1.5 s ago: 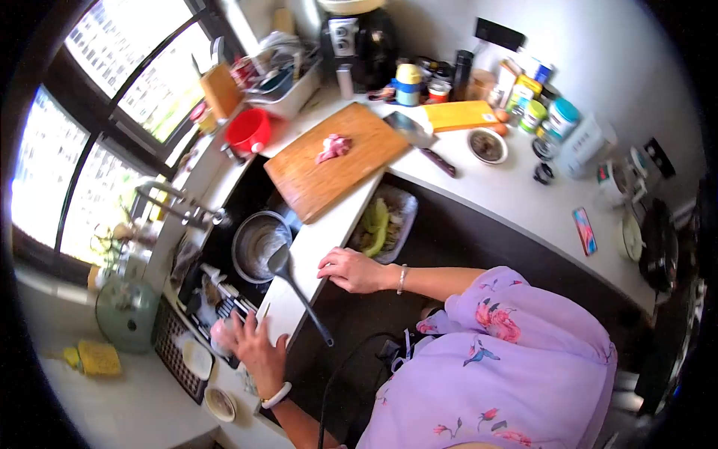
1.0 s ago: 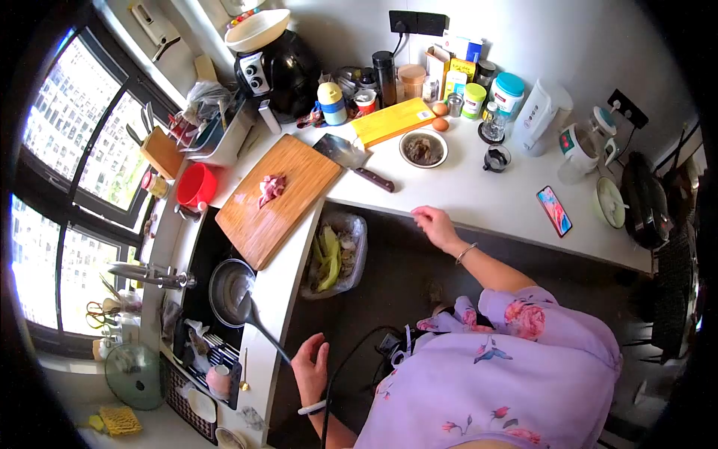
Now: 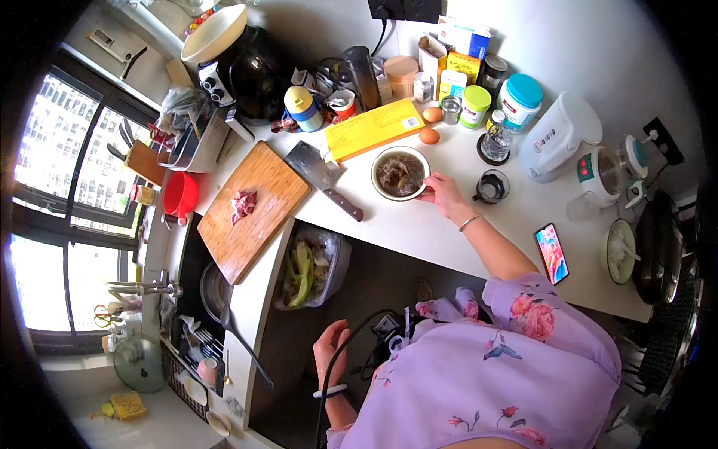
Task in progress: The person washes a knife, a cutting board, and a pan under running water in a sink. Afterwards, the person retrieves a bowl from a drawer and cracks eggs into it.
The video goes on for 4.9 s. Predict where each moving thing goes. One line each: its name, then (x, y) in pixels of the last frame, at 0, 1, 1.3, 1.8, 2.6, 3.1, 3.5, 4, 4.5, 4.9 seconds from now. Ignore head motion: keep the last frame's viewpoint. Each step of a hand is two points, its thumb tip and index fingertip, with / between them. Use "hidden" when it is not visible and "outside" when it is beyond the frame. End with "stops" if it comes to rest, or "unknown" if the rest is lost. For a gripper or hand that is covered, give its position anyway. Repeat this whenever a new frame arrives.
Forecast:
white bowl of dark soaked food: (401, 174) (422, 182) stops
brown egg: (429, 136) (429, 136) (426, 131) (435, 117) (313, 330) (308, 371) (367, 363) (392, 378) (390, 384) (388, 389)
dish rack drawer: hidden hidden hidden hidden hidden (501, 292) (514, 286) (516, 290) (513, 330) (494, 355)
left hand: (348, 331)/(344, 323) (356, 327)/(352, 319) (355, 326)/(351, 319) (340, 353)/(338, 348) (306, 359)/(286, 349) (310, 377)/(308, 369) (372, 372)/(370, 362) (403, 386)/(401, 378) (401, 395)/(400, 384) (398, 400)/(398, 391)
right hand: (424, 179)/(423, 181) (451, 181)/(452, 186) (423, 135)/(424, 127) (425, 125)/(422, 116) (297, 351)/(295, 338) (492, 300)/(505, 283) (514, 288)/(523, 281) (516, 289)/(524, 282) (502, 336)/(508, 328) (489, 366)/(495, 358)

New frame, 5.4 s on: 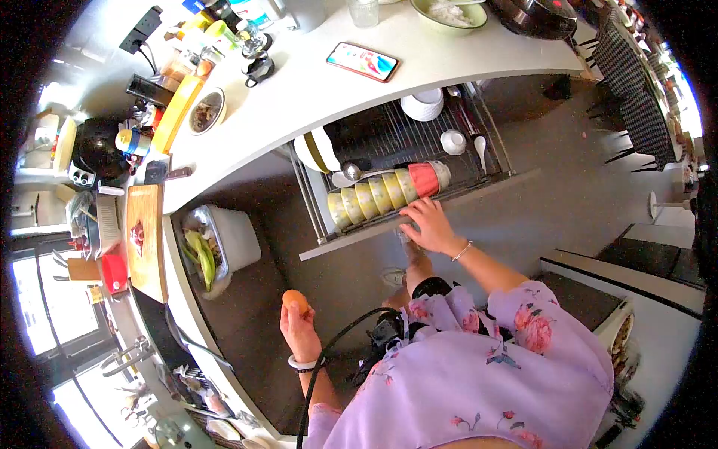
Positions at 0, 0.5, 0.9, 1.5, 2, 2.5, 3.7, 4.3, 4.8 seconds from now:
brown egg: (294, 301) (291, 304) (296, 280) (301, 262) (299, 268) (294, 292) (289, 299) (291, 300) (286, 310)
yellow bowl with white inside: (406, 185) (406, 185) (406, 185) (406, 185) (406, 185) (406, 185) (410, 184) (405, 175) (386, 160)
left hand: (293, 301)/(296, 296) (288, 303)/(291, 299) (292, 281)/(296, 276) (297, 261)/(301, 260) (295, 269)/(299, 265) (290, 292)/(294, 287) (287, 301)/(289, 294) (290, 300)/(291, 292) (284, 311)/(286, 302)
right hand: (405, 226)/(406, 213) (441, 144)/(444, 141) (429, 98)/(428, 111) (433, 103)/(431, 109) (421, 166)/(435, 163) (430, 171)/(436, 163) (397, 176)/(400, 177) (390, 188)/(391, 181) (371, 173)/(375, 167)

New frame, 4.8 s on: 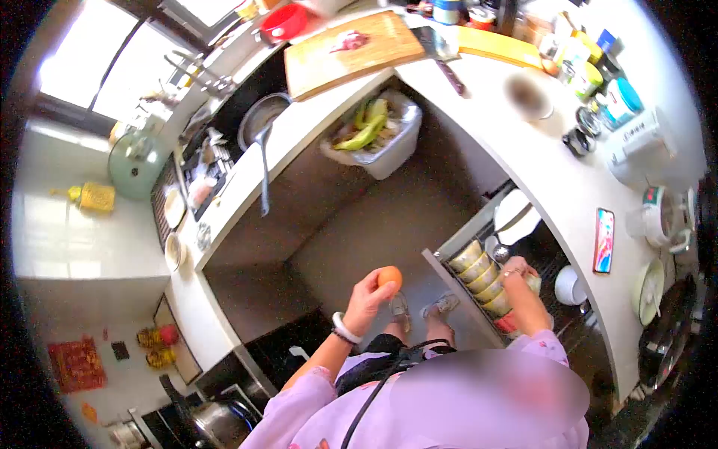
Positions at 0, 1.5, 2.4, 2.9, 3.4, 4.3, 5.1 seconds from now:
brown egg: (389, 278) (422, 262) (397, 257) (230, 235) (193, 235) (167, 232) (232, 146)
dish rack drawer: (469, 300) (485, 326) (520, 239) (520, 239) hidden hidden hidden
yellow bowl with white inside: (525, 285) (601, 194) (589, 186) (297, 173) (186, 195) (188, 216) (193, 216)
left hand: (393, 281)/(394, 271) (422, 263)/(426, 257) (400, 261)/(400, 248) (228, 237)/(237, 229) (190, 235)/(196, 230) (167, 227)/(168, 228) (227, 181)/(222, 177)
right hand: (508, 272)/(512, 273) (508, 342)/(488, 348) (587, 199)/(575, 201) (312, 174)/(315, 179) (192, 193)/(196, 197) (183, 203)/(192, 195) (228, 141)/(230, 141)

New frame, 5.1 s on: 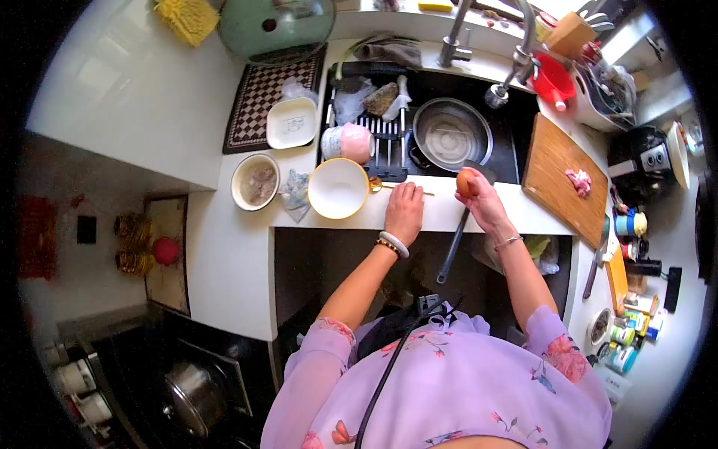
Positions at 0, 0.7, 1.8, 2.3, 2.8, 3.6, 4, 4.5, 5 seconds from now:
brown egg: (466, 183) (445, 169) (451, 165) (449, 166) (450, 158) (450, 160) (452, 160) (435, 167) (425, 169)
yellow bowl with white inside: (338, 187) (338, 187) (415, 187) (413, 189) (413, 189) (419, 193) (422, 192) stops
small gold spoon: (393, 187) (391, 191) (391, 191) (383, 180) (372, 198) (360, 194) stops
left hand: (422, 202)/(420, 190) (357, 217)/(349, 216) (401, 199)/(401, 189) (398, 213)/(382, 197) (372, 207)/(366, 194) (402, 203)/(400, 194) (405, 200)/(402, 196) (437, 174)/(434, 152) (429, 174)/(423, 162)
right hand: (470, 176)/(463, 168) (441, 176)/(443, 159) (447, 172)/(450, 153) (445, 173)/(446, 156) (447, 166)/(448, 148) (445, 168)/(446, 153) (449, 158)/(447, 151) (439, 156)/(435, 163) (435, 181)/(428, 160)

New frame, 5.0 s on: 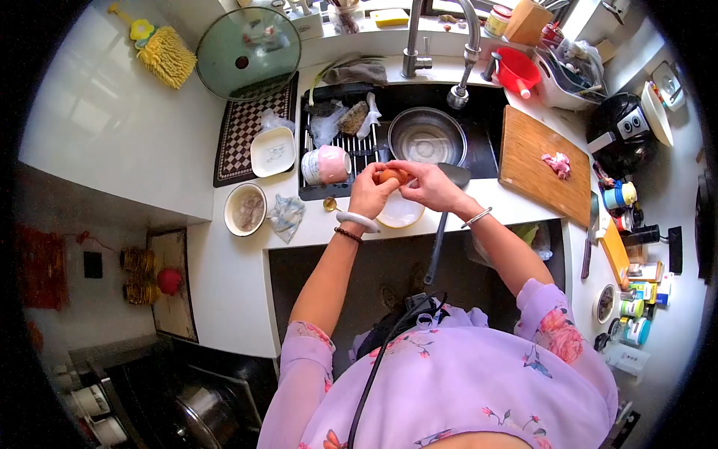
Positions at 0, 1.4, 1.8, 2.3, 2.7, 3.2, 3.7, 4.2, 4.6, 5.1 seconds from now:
brown egg: (392, 176) (396, 179) (395, 189) (395, 174) (401, 174) (391, 180) (393, 181) (389, 169) (385, 169) (424, 173)
left hand: (397, 180)/(391, 171) (384, 189)/(384, 167) (382, 197)/(385, 174) (385, 183)/(393, 159) (388, 189)/(403, 167) (393, 197)/(392, 174) (404, 185)/(404, 170) (417, 182)/(419, 159) (414, 184)/(420, 160) (453, 181)/(443, 173)
right hand: (401, 185)/(392, 168) (409, 186)/(398, 168) (408, 199)/(401, 181) (411, 203)/(391, 181) (421, 198)/(400, 174) (417, 199)/(413, 180) (422, 205)/(415, 193) (438, 187)/(418, 178) (440, 183)/(417, 180) (472, 204)/(468, 176)

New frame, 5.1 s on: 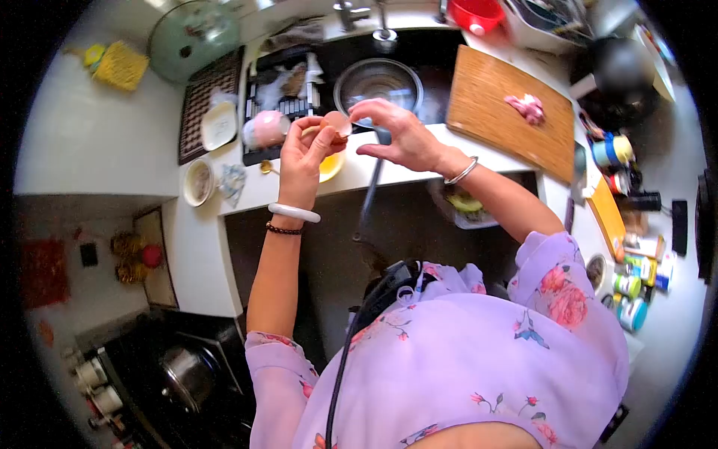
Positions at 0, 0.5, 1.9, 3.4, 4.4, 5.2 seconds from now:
brown egg: (335, 125) (478, 190) (485, 190) (485, 190) (485, 190) hidden
brown egg: hidden (621, 255) (621, 255) (575, 174) (432, 113) (412, 110)
dark gray spatula: (374, 183) (374, 183) (374, 183) (374, 183) (381, 163) (369, 166)
left hand: (331, 129)/(327, 121) (472, 180)/(469, 176) (495, 254)/(495, 257) (399, 232)/(405, 232) (369, 207)/(365, 205) (369, 207)/(368, 208)
right hand: (363, 151)/(354, 120) (491, 200)/(493, 194) (580, 303)/(585, 299) (579, 175)/(573, 163) (427, 121)/(429, 118) (408, 118)/(411, 105)

